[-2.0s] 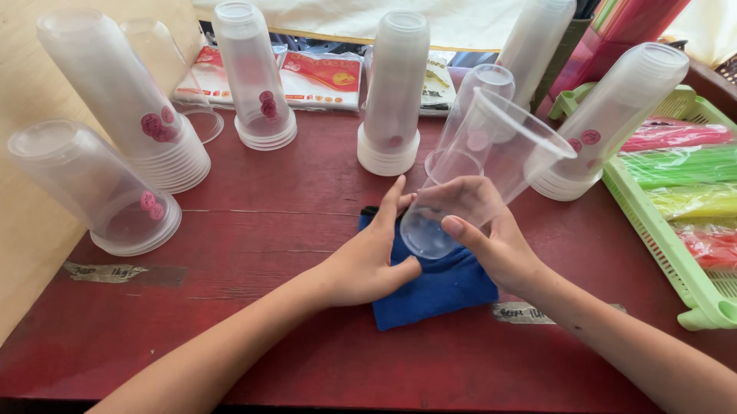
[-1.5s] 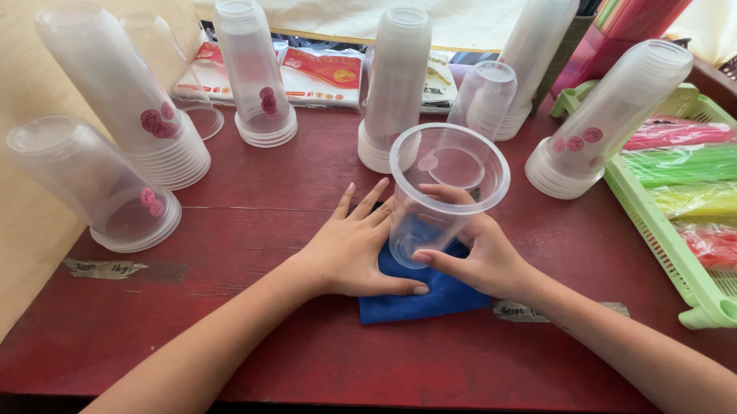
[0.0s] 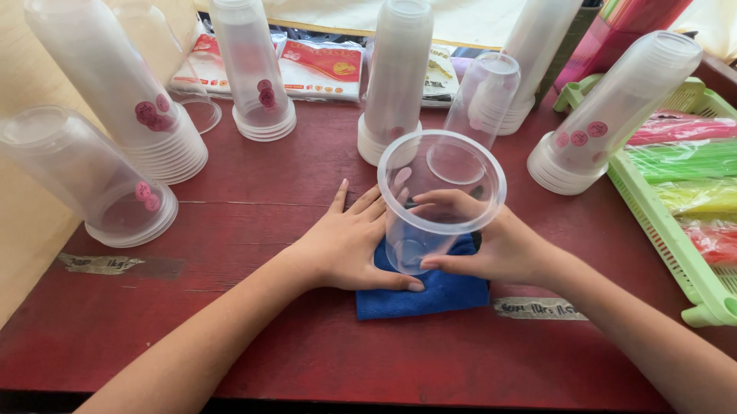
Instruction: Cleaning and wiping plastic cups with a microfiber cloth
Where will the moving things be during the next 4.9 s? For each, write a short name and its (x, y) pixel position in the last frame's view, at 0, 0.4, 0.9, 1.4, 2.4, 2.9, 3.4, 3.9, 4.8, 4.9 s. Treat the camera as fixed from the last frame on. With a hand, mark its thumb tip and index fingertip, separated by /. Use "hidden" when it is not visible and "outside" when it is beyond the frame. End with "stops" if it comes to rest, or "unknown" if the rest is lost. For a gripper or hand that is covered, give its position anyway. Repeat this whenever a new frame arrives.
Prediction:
clear plastic cup with pink sticker: (432, 205) (437, 199) (447, 207) (425, 169) (412, 183) (446, 188) (427, 216) (423, 200) stops
left hand: (423, 290)/(414, 192) (421, 288)/(412, 196) (419, 296)/(413, 198) (429, 277)/(392, 135) (414, 266)/(387, 135) (419, 233)/(408, 161) (423, 241)/(411, 168) (419, 234)/(399, 155) (423, 250)/(410, 159) (422, 248)/(409, 160)
right hand: (421, 268)/(413, 196) (428, 264)/(414, 191) (448, 278)/(417, 204) (455, 205)/(419, 189) (427, 234)/(448, 150) (475, 222)/(462, 149) (480, 233)/(460, 181) (437, 256)/(454, 165) (424, 241)/(442, 166) (424, 238)/(440, 166)

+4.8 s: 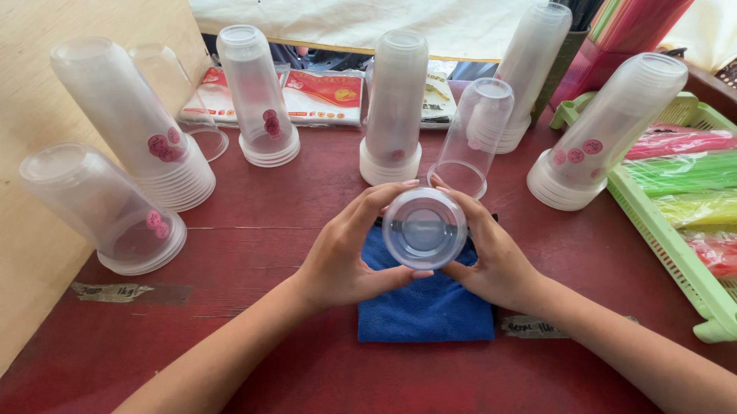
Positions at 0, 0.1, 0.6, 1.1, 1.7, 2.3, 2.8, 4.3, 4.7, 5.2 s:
clear plastic cup with pink sticker: (424, 228) (423, 227) (419, 224) (415, 217) (399, 188) (399, 195) (398, 197) (400, 197) (407, 187) (438, 208)
left hand: (427, 274)/(411, 186) (426, 272)/(410, 187) (425, 267)/(404, 188) (418, 256)/(398, 187) (371, 197)/(363, 150) (356, 189)/(371, 149) (356, 189)/(365, 148) (357, 188)/(365, 151) (364, 191)/(358, 135) (414, 237)/(408, 161)
right hand: (428, 264)/(443, 190) (428, 261)/(441, 190) (429, 263)/(443, 195) (425, 268)/(439, 196) (429, 260)/(440, 194) (425, 254)/(441, 192) (421, 256)/(440, 191) (416, 255)/(440, 188) (439, 241)/(441, 186) (490, 213)/(456, 188)

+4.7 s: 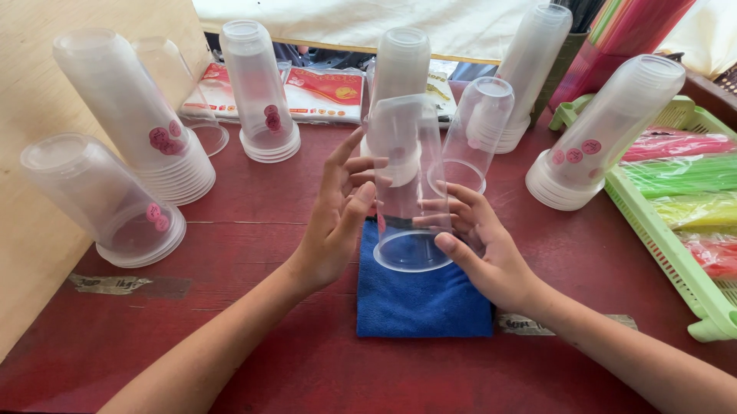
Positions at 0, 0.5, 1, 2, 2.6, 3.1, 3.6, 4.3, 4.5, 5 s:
clear plastic cup with pink sticker: (409, 184) (440, 206) (412, 179) (414, 184) (409, 179) (408, 162) (351, 84) (226, 3) (217, 10) (240, 61)
left hand: (367, 187)/(361, 131) (415, 234)/(411, 158) (397, 242)/(395, 163) (390, 242)/(402, 165) (390, 228)/(398, 159) (355, 183)/(349, 128) (279, 121)/(260, 113) (253, 141)/(216, 86) (263, 154)/(209, 100) (264, 150)/(213, 98)
right hand: (440, 238)/(443, 184) (491, 211)/(457, 186) (441, 244)/(446, 198) (439, 250)/(443, 208) (450, 241)/(445, 194) (443, 222)/(465, 169) (419, 143)/(489, 44) (230, 25)/outside (221, 30)/outside (243, 95)/(261, 51)

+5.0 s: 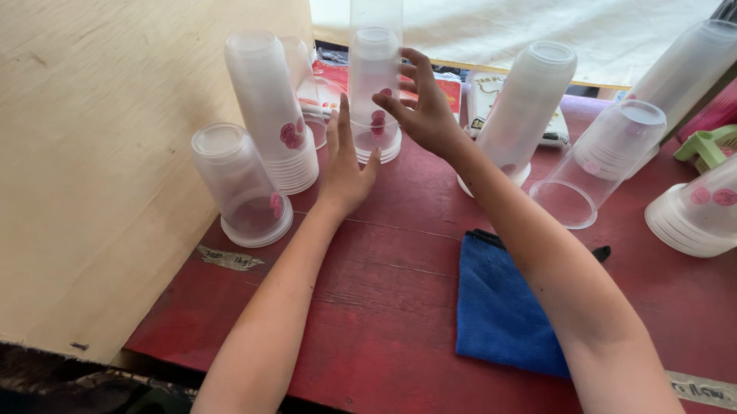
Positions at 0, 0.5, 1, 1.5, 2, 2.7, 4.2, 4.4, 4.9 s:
clear plastic cup with pink sticker: (375, 63) (373, 75) (376, 80) (375, 90) (374, 90) (384, 99) stops
clear plastic cup with pink sticker: (599, 163) (599, 163) (599, 163) (599, 163) (599, 163) (599, 163) (599, 163) (599, 163) (573, 172)
left hand: (376, 150)/(342, 96) (373, 149)/(344, 103) (375, 153)/(352, 108) (373, 157)/(350, 114) (374, 158)/(351, 115) (377, 159)/(345, 113) unknown
right hand: (374, 96)/(396, 55) (377, 105)/(398, 73) (379, 110)/(402, 75) (377, 116)/(399, 83) (377, 118)/(401, 84) (403, 123)/(415, 104) (597, 227)/(637, 182) (588, 230)/(623, 181) (590, 240)/(640, 181)

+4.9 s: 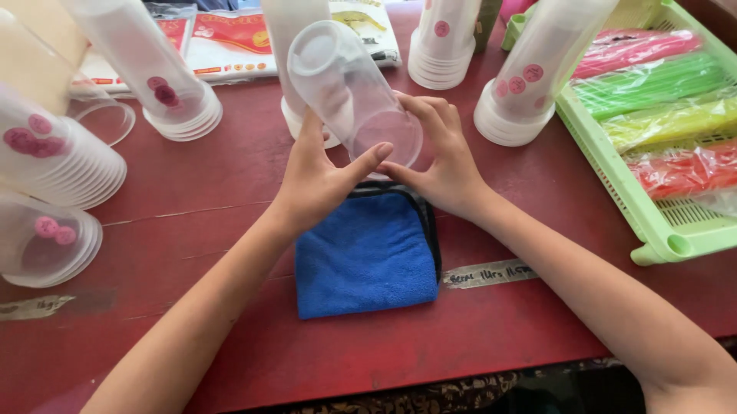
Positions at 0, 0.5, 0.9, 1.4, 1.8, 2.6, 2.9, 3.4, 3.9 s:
clear plastic cup with pink sticker: (355, 98) (278, 79) (274, 48) (309, 106) (302, 126) (296, 90) (310, 111) (330, 120) (334, 112)
blue microfiber cloth: (366, 251) (366, 251) (377, 224) (383, 216) (385, 213) (436, 144) (483, 128) (427, 154) (418, 176)
left hand: (397, 148)/(346, 94) (285, 100)/(274, 84) (216, 96)/(249, 68) (235, 90)/(244, 107) (221, 91)/(262, 117) (197, 88)/(238, 109) (213, 102)/(244, 88) (242, 111)/(271, 104) (227, 103)/(258, 88)
right hand: (375, 167)/(400, 94) (348, 232)/(370, 231) (326, 295)/(299, 286) (325, 280)/(309, 268) (330, 275)/(323, 260) (476, 112)/(472, 103) (496, 97)/(504, 90) (419, 174)/(406, 129) (395, 189)/(380, 120)

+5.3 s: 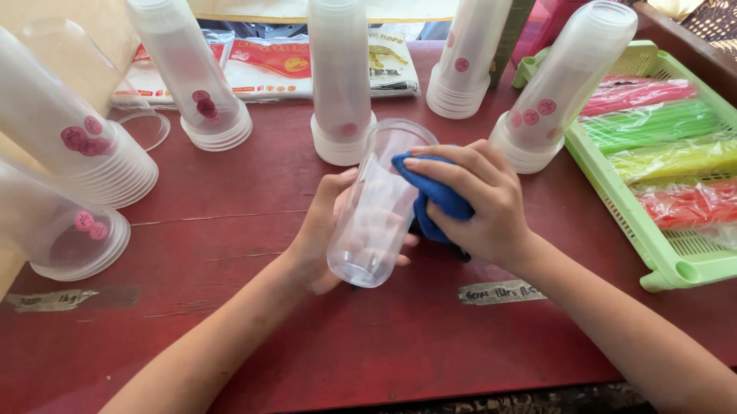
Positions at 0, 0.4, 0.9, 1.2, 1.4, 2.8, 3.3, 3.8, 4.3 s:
clear plastic cup with pink sticker: (380, 205) (374, 211) (376, 214) (364, 203) (367, 207) (380, 223) (377, 213) stops
blue microfiber cloth: (438, 198) (440, 192) (433, 197) (412, 242) (412, 230) (444, 185) (415, 247) (423, 263) (434, 206)
left hand: (358, 172)/(397, 184) (362, 184)/(385, 184) (371, 176)/(400, 209) (358, 168)/(388, 200) (366, 170)/(388, 198) (388, 188)/(391, 190) (364, 167)/(384, 190) (362, 183)/(390, 181) (375, 188)/(386, 177)
right hand: (421, 190)/(407, 161) (429, 176)/(419, 152) (424, 192)/(409, 170) (410, 275)/(383, 252) (428, 271)/(387, 238) (428, 194)/(415, 166) (400, 257)/(383, 228) (401, 265)/(376, 245) (413, 199)/(404, 173)

